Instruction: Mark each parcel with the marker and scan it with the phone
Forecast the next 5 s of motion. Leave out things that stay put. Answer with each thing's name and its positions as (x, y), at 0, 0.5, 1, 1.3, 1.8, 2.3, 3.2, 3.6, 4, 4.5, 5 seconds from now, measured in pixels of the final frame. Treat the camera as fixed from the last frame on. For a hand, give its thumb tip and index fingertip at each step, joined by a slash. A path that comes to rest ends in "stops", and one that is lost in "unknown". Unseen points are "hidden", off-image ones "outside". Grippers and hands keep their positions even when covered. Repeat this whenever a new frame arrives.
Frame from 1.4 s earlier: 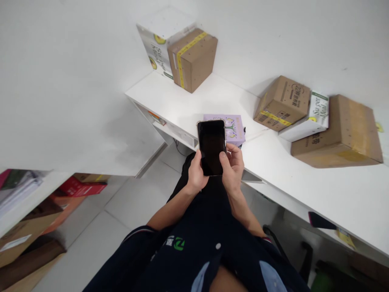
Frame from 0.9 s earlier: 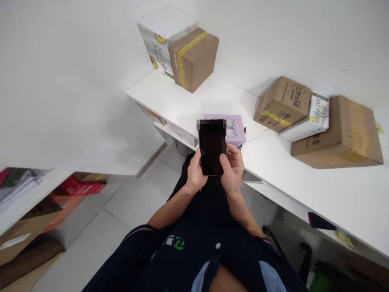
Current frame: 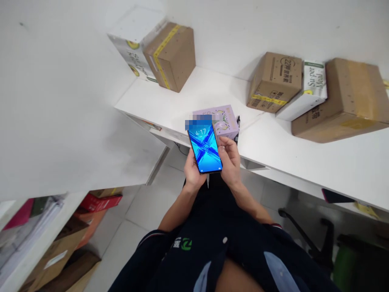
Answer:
black smartphone: (205, 146) (208, 145) (208, 144) (209, 142) (241, 145) (263, 147) stops
small purple box: (220, 121) (220, 121) (220, 121) (220, 121) (220, 121) (216, 125) (207, 135) (246, 69) (245, 77) (245, 81) (245, 81)
plain brown box with yellow tape: (171, 56) (171, 56) (171, 56) (171, 56) (171, 56) (171, 56) (171, 56) (171, 56) (171, 56) (170, 54) (188, 84)
left hand: (192, 145)/(202, 143) (195, 144)/(204, 143) (195, 144)/(206, 142) (196, 145)/(207, 142) (209, 149)/(212, 152) (199, 132)/(196, 134) (180, 135)/(185, 128) (169, 128)/(172, 128) (170, 102)/(165, 96) (180, 71)/(158, 49) (192, 106)/(175, 85)
right hand: (219, 148)/(220, 139) (223, 147)/(221, 141) (222, 148)/(221, 140) (211, 161)/(223, 137) unknown

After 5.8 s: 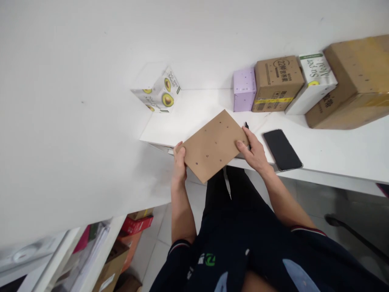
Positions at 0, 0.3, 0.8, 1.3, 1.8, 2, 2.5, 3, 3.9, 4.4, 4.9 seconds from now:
plain brown box with yellow tape: (215, 146) (211, 139) (207, 140) (210, 142) (209, 141) (209, 142) (211, 140) (208, 141) (207, 134) stops
black marker pen: (247, 128) (247, 128) (247, 128) (247, 128) (247, 128) (247, 128) (247, 128) (247, 128) (247, 128) (245, 134) (266, 123)
left hand: (180, 147)/(182, 142) (181, 155)/(185, 143) (173, 164)/(179, 149) (182, 156)/(180, 149) (182, 154)/(185, 143) (184, 152)/(184, 143) (182, 145)/(182, 137) (181, 148)/(169, 141) (210, 150)/(207, 144) (227, 147)/(214, 139) (226, 146)/(216, 138)
right hand: (237, 142)/(240, 128) (234, 140)/(240, 126) (248, 139)/(240, 129) (240, 141)/(238, 131) (237, 142)/(232, 132) (238, 143)/(233, 131) (235, 150)/(241, 129) (235, 143)/(237, 133) (235, 141)/(234, 131) (244, 137)/(242, 128) (251, 125)/(253, 116)

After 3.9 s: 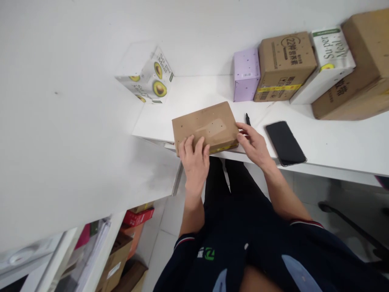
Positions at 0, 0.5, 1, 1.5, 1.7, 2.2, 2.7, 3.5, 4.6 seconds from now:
black smartphone: (285, 143) (285, 143) (285, 143) (285, 143) (285, 143) (285, 143) (285, 143) (285, 143) (221, 160)
black marker pen: (248, 121) (247, 127) (276, 116) (245, 116) (242, 116) (240, 116) (248, 118) (234, 138) (234, 138)
left hand: (209, 147)/(205, 139) (227, 142)/(213, 133) (226, 141)/(214, 132) (225, 139)/(215, 133) (224, 140)/(215, 133) (224, 140)/(215, 133) (225, 140)/(215, 133) (220, 137)/(213, 129) (208, 175)/(215, 161)
right hand: (236, 136)/(234, 124) (245, 130)/(243, 120) (255, 118)/(258, 107) (227, 116)/(228, 121) (222, 118)/(226, 121) (221, 118)/(224, 122) (230, 115)/(230, 119) (260, 135)/(262, 119) (232, 164)/(234, 150)

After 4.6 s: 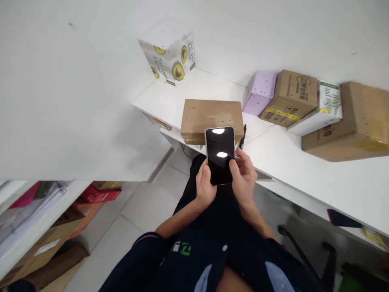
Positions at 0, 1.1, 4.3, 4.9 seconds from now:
black smartphone: (221, 156) (224, 155) (278, 157) (279, 163)
plain brown box with yellow tape: (212, 120) (212, 120) hidden (200, 123)
left hand: (205, 165)/(214, 155) (207, 158)/(217, 155) unknown
right hand: (230, 162)/(234, 151) (234, 161)/(239, 153) (268, 163)/(284, 157) (217, 154)/(206, 142)

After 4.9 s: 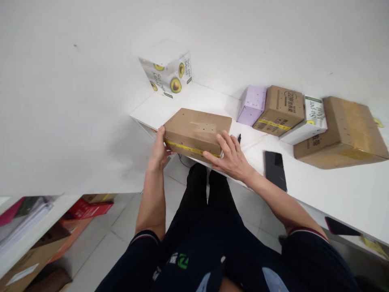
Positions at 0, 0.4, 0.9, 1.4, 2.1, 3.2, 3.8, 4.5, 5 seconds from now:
plain brown box with yellow tape: (197, 135) (226, 99) (223, 89) (222, 90) (232, 95) stops
white Super Meal avocado box: (167, 69) (167, 69) (167, 64) (171, 68) (168, 116) (206, 133) (210, 142) (209, 142) (207, 142)
left hand: (160, 125)/(171, 129) (169, 104)/(165, 103) (168, 71)/(149, 59) (175, 81)/(161, 65) (170, 144)/(153, 125) (172, 157)/(170, 143) (178, 165)/(178, 156) (176, 164)/(175, 152) (180, 164)/(173, 152)
right hand: (213, 164)/(202, 153) (221, 114)/(239, 98) (215, 100)/(230, 99) (213, 101)/(225, 97) (220, 106)/(226, 97) (251, 151)/(235, 146) (244, 162)/(237, 154) (245, 159)/(237, 159) (247, 158)/(230, 159)

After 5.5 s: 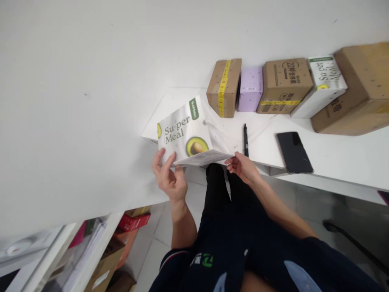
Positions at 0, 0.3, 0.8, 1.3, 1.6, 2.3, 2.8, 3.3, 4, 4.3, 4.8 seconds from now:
white Super Meal avocado box: (190, 135) (199, 134) (200, 139) (203, 152) (209, 140) (214, 135) (220, 132) (219, 130) stops
black marker pen: (246, 140) (246, 140) (246, 140) (246, 140) (246, 140) (246, 140) hidden hidden (261, 131) (245, 128) (242, 129)
left hand: (179, 164)/(175, 153) (195, 160)/(193, 151) (195, 164)/(195, 162) (198, 179)/(160, 166) (203, 171)/(169, 162) (213, 165)/(201, 151) (222, 160)/(210, 147) (224, 157)/(211, 146) (226, 155)/(212, 146) stops
right hand: (235, 150)/(231, 157) (232, 155)/(228, 158) (232, 156)/(230, 158) (232, 153)/(222, 154) (236, 149)/(230, 148) (239, 161)/(237, 153) (254, 153)/(253, 151) (242, 147)/(243, 139) (256, 130)/(261, 125) (239, 126)/(238, 123) (235, 127)/(234, 124)

